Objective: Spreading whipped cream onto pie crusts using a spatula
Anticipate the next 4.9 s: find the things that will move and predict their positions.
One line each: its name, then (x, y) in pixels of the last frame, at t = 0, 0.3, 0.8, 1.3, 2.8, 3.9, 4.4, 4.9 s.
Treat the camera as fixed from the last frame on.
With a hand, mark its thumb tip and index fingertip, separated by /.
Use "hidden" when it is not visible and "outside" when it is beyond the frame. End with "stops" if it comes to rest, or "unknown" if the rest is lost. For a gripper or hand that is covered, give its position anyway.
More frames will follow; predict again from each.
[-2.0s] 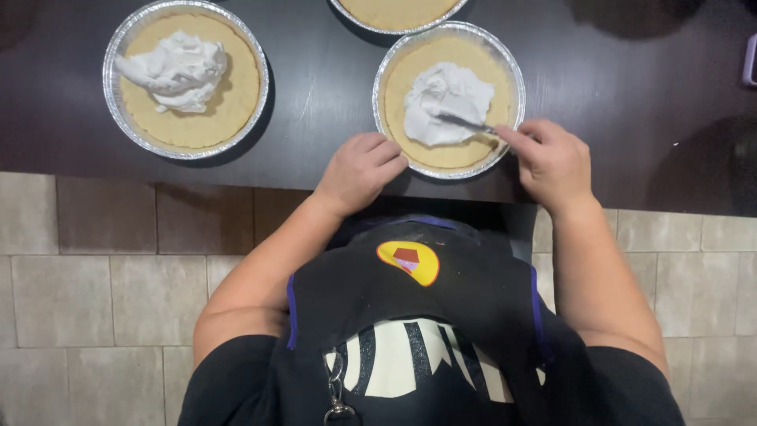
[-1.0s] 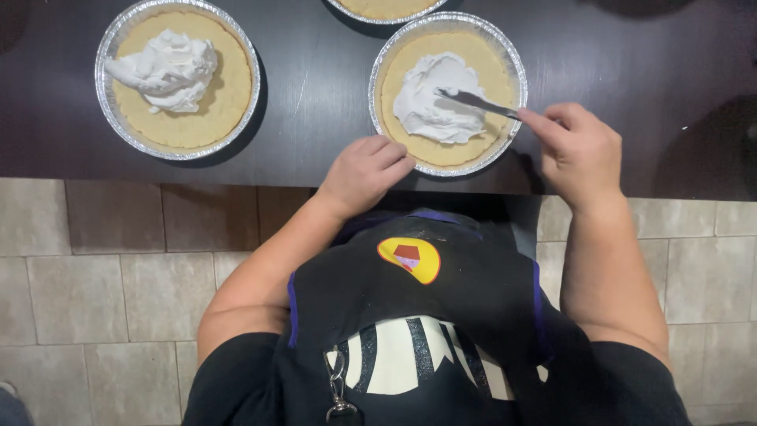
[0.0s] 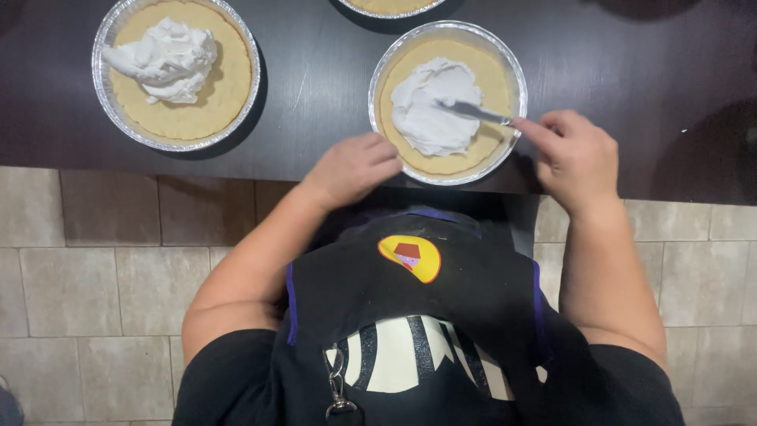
metal spatula: (490, 116) (476, 133) (479, 133) (494, 94) (482, 112) (478, 126) (466, 140) (501, 103)
left hand: (397, 168)/(395, 170) (409, 182)/(409, 180) (406, 173)/(403, 175) (389, 159)/(387, 165) (393, 164)/(393, 167) (397, 168)/(396, 171) (402, 171)/(396, 172) (397, 167)/(398, 170)
right hand: (543, 135)/(519, 127) (529, 148)/(504, 143) (533, 139)/(509, 140) (556, 116)/(526, 98) (529, 131)/(511, 124) (523, 144)/(503, 136) (513, 151)/(493, 147) (554, 132)/(531, 114)

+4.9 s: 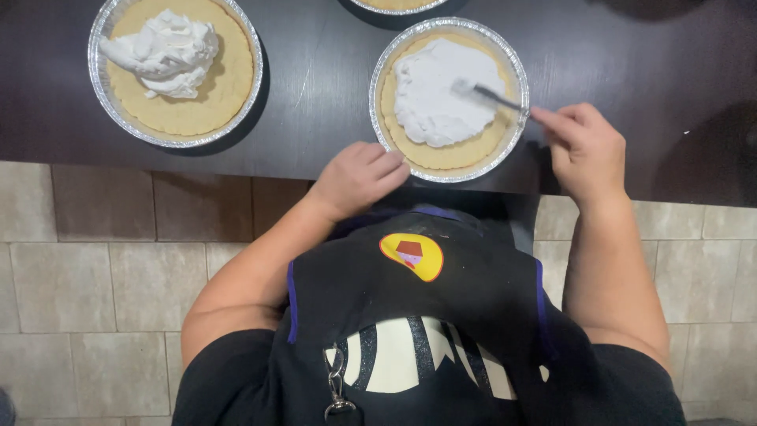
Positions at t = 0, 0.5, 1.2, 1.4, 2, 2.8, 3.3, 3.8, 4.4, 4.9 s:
metal spatula: (504, 102) (473, 136) (491, 145) (502, 125) (491, 140) (488, 73) (481, 75) (508, 46) (495, 50) (458, 77)
right hand: (557, 132)/(534, 113) (518, 148)/(501, 144) (550, 160)/(515, 146) (554, 147)/(532, 131) (555, 156)/(522, 142) (544, 84)/(518, 73) (534, 85)/(506, 75) (561, 59)/(535, 45) (546, 54)/(526, 46) (529, 71)/(493, 71)

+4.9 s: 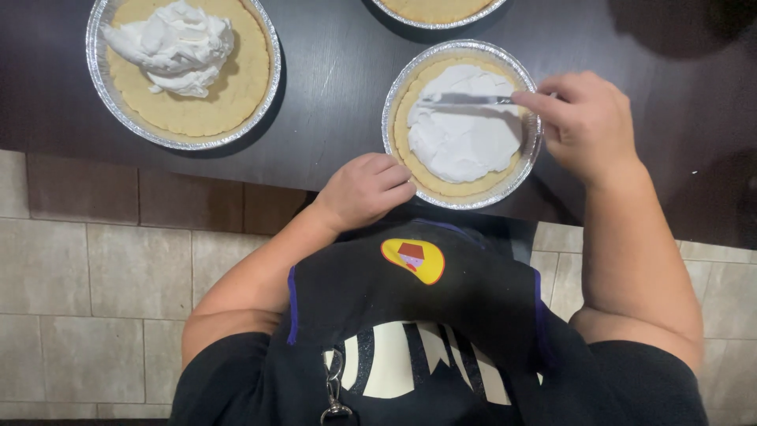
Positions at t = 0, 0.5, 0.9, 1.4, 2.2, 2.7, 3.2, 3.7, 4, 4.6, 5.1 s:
metal spatula: (480, 101) (470, 129) (507, 85) (512, 84) (477, 100) (476, 101) (510, 79) (504, 153) (489, 113) (508, 135) (487, 97)
left hand: (407, 181)/(403, 187) (400, 167)/(399, 174) (428, 191)/(431, 199) (424, 189)/(434, 193) (411, 197)/(407, 208) (393, 187)/(393, 193) (383, 173)/(386, 182) stops
right hand: (552, 103)/(518, 99) (529, 126)/(505, 123) (554, 108)/(535, 91) (556, 107)/(543, 91) (523, 115)/(508, 103) (526, 116)/(507, 102) (555, 104)/(540, 91) (558, 156)/(538, 148) (535, 130)/(519, 116) (555, 152)/(541, 139) (533, 126)/(517, 109)

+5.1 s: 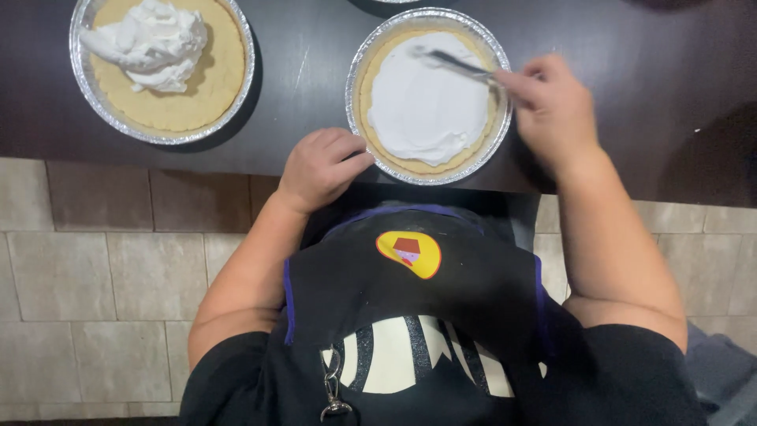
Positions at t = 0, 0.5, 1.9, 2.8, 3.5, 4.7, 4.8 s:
metal spatula: (467, 67) (519, 92) (444, 106) (495, 144) (495, 166) (469, 141) (490, 100)
foil pan with pie crust and whipped cream: (429, 97) (426, 96) (446, 107) stops
left hand: (358, 151)/(366, 155) (415, 186)/(422, 183) (376, 161)/(381, 163) (378, 160)/(379, 163) (376, 168)/(377, 167) (373, 159)/(378, 164) (375, 162)/(378, 165)
right hand: (518, 93)/(499, 76) (555, 114)/(543, 102) (504, 95)/(474, 97) (571, 139)/(524, 134) (547, 173)/(524, 171) (526, 137)/(498, 137) (549, 116)/(522, 102)

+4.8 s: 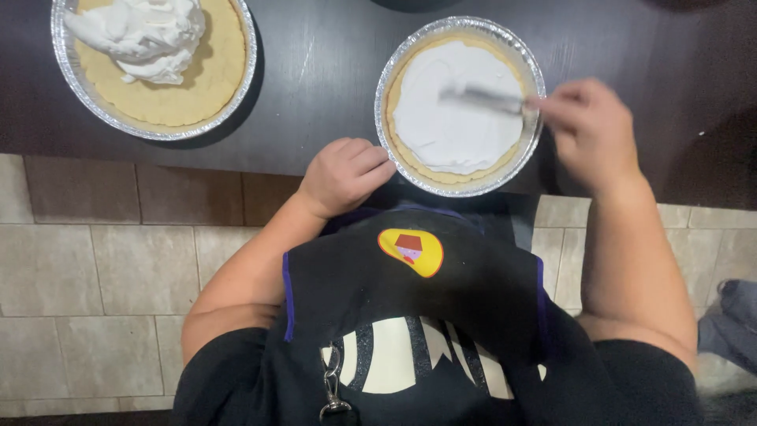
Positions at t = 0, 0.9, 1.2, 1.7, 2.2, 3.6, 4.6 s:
metal spatula: (499, 98) (504, 67) (493, 150) (492, 162) (508, 79) (504, 72) (511, 142)
foil pan with pie crust and whipped cream: (460, 106) (487, 108) (490, 108) (485, 124) (474, 135) (457, 101) (478, 94)
left hand: (384, 162)/(386, 165) (388, 163)/(394, 159) (382, 153)/(391, 153) (417, 193)/(424, 194) (387, 180)/(396, 179) (361, 147)/(370, 150) (351, 137)/(359, 144)
right hand: (559, 116)/(532, 102) (559, 82)/(538, 72) (563, 142)/(524, 140) (547, 164)/(522, 162) (563, 101)/(541, 87) (564, 81)/(538, 70) (561, 148)/(542, 142)

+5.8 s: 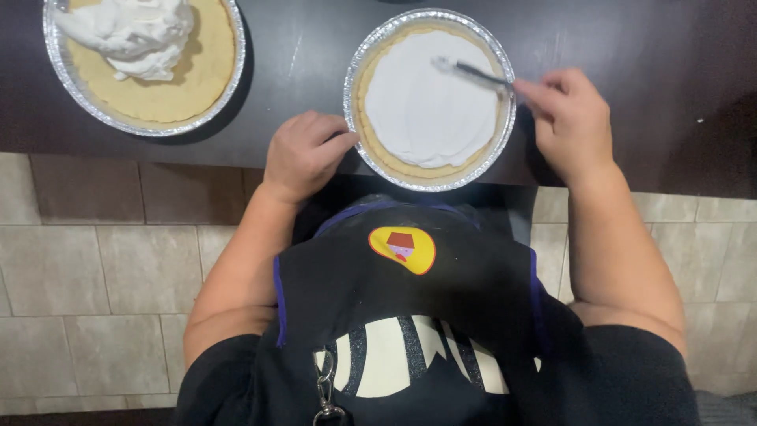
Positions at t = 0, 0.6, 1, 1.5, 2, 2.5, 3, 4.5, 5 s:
metal spatula: (486, 78) (469, 51) (451, 145) (551, 124) (549, 131) (603, 107) (446, 80) (422, 125) (424, 128)
foil pan with pie crust and whipped cream: (429, 101) (420, 100) (422, 97) (432, 103) (606, 49) stops
foil pan with pie crust and whipped cream: hidden hidden hidden hidden hidden (401, 12) (389, 74) (391, 91) (392, 89)
left hand: (348, 134)/(351, 140) (342, 130)/(350, 133) (343, 130)/(350, 135) (347, 146)/(345, 116) (377, 6)/outside (390, 112)/(390, 110) (383, 172)/(382, 172) (352, 189)/(358, 183) (357, 187)/(359, 183)
right hand: (536, 97)/(518, 91) (519, 71)/(499, 54) (519, 131)/(478, 133) (558, 164)/(549, 156) (539, 182)/(530, 186) (581, 151)/(575, 152) (498, 91)/(472, 86) (477, 128)/(444, 127) (482, 133)/(448, 132)

